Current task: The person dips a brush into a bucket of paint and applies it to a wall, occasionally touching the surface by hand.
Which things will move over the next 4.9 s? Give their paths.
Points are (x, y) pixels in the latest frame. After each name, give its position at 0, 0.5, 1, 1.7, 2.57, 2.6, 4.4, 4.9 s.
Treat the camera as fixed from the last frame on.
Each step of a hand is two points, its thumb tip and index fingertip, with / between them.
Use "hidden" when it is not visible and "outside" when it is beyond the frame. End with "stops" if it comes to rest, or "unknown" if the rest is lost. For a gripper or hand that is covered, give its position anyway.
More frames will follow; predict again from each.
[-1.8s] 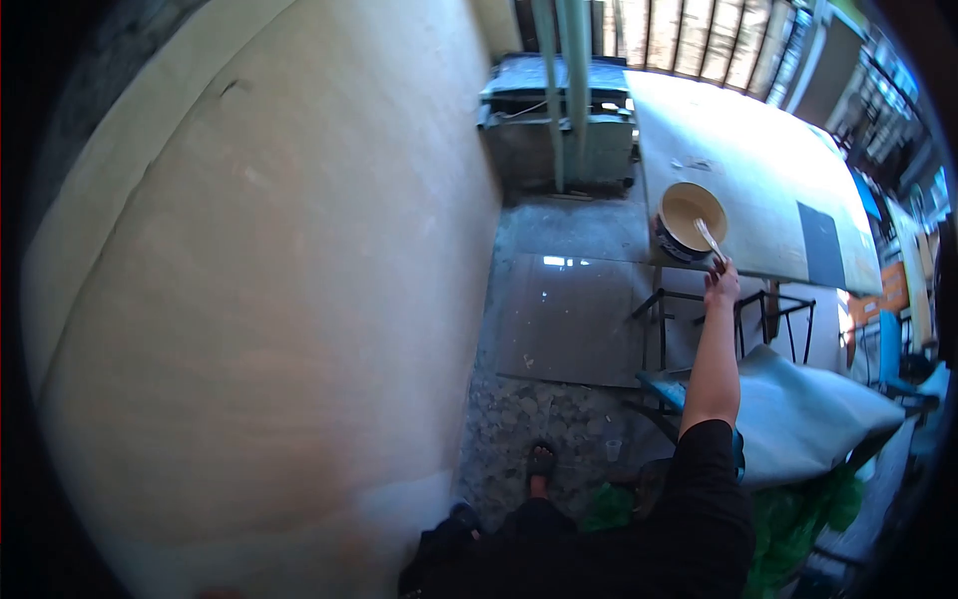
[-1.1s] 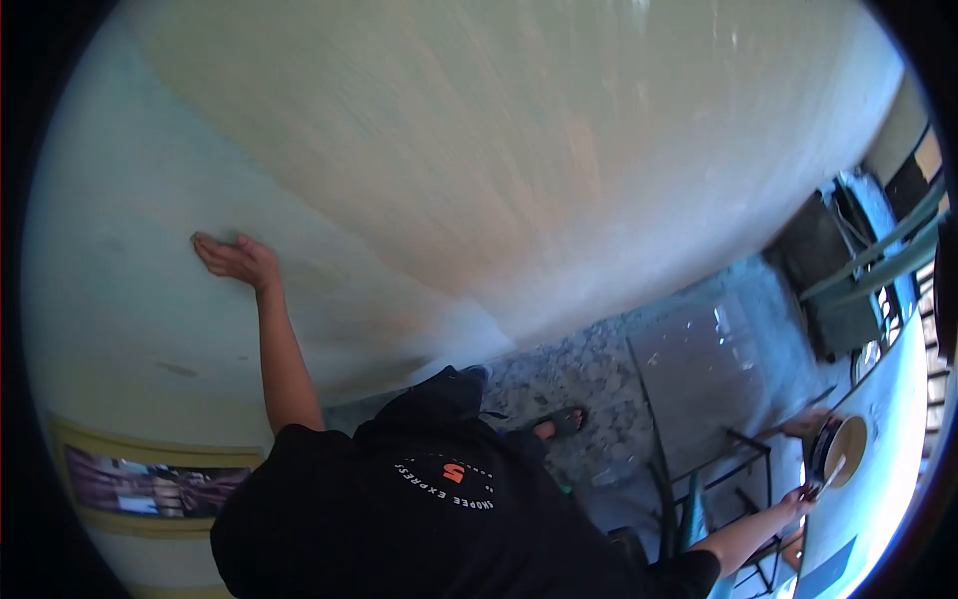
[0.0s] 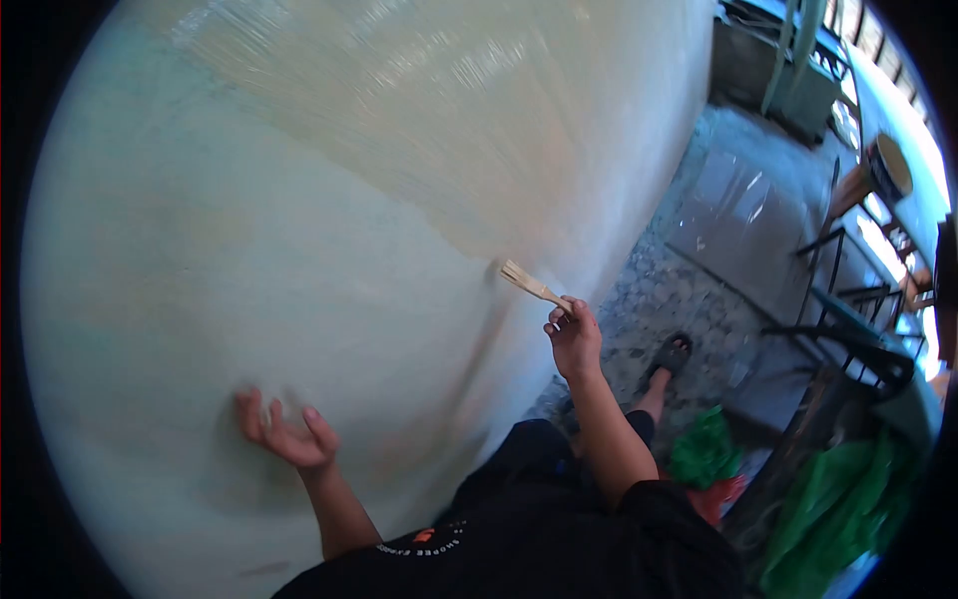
wooden paintbrush with red-tipped handle: (545, 294) (567, 306) (551, 302) (561, 278) (546, 286) (546, 286) hidden hidden
left hand: (296, 412)/(263, 400) (335, 434)/(292, 409) unknown
right hand: (581, 301)/(567, 299) (586, 309)/(577, 310) (570, 306)/(561, 307) (588, 288)/(574, 286) (566, 280)/(553, 285) (568, 280)/(554, 285) unknown

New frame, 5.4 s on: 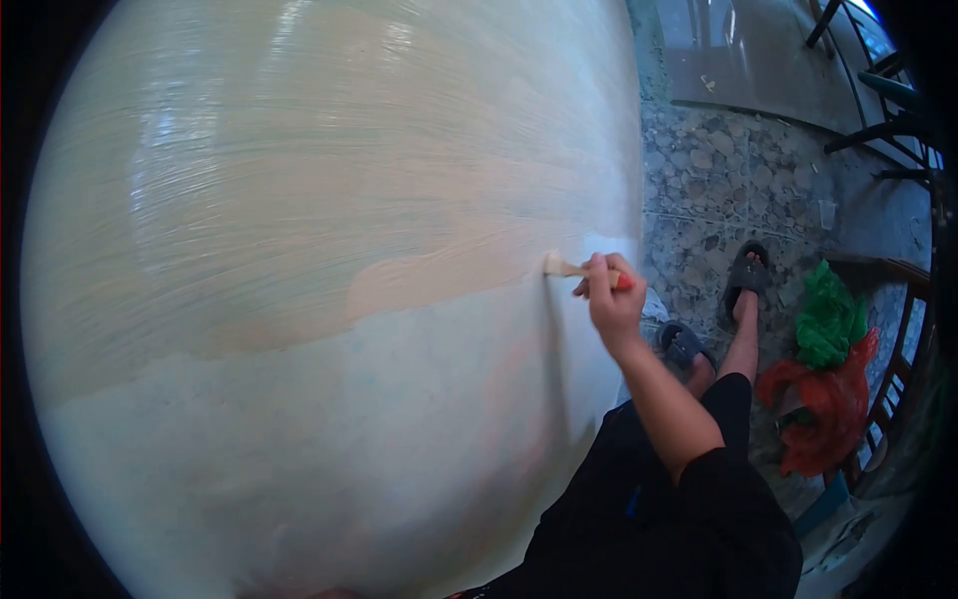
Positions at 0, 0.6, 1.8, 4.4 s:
wooden paintbrush with red-tipped handle: (585, 273) (477, 310) (604, 252) (623, 245)
left hand: outside outside outside/(256, 598) (298, 592)/(252, 556)
right hand: (585, 264)/(575, 282) (530, 283)/(513, 308) (616, 240)/(613, 257) (639, 236)/(632, 249)

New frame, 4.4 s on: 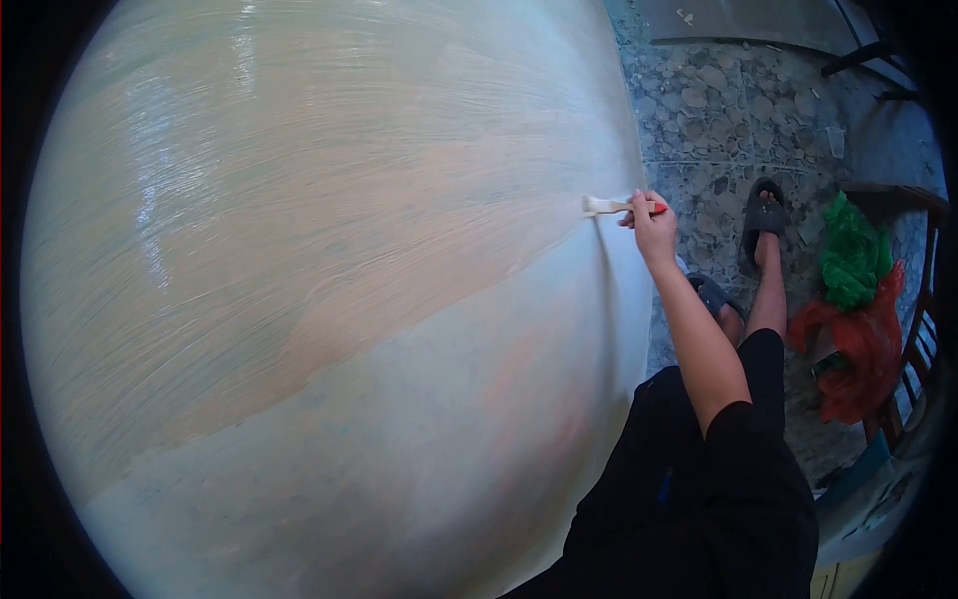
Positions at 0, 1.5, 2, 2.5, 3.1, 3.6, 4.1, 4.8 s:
wooden paintbrush with red-tipped handle: (623, 207) hidden hidden (566, 273) (562, 285) (642, 228) (417, 411) (639, 216)

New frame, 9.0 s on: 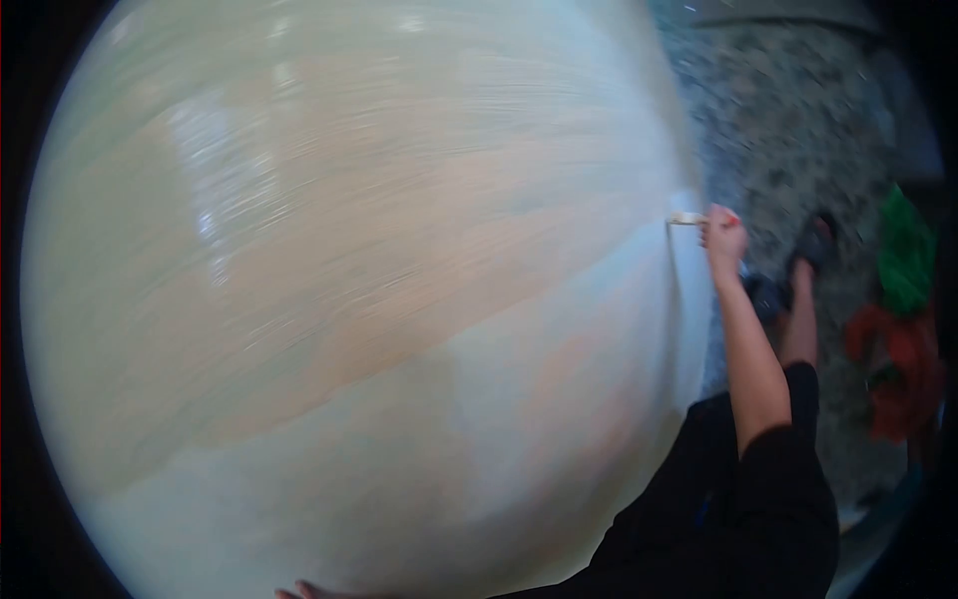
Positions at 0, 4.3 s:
wooden paintbrush with red-tipped handle: (704, 220) (578, 297)
right hand: (711, 203)/(701, 216) (598, 274)/(581, 294)

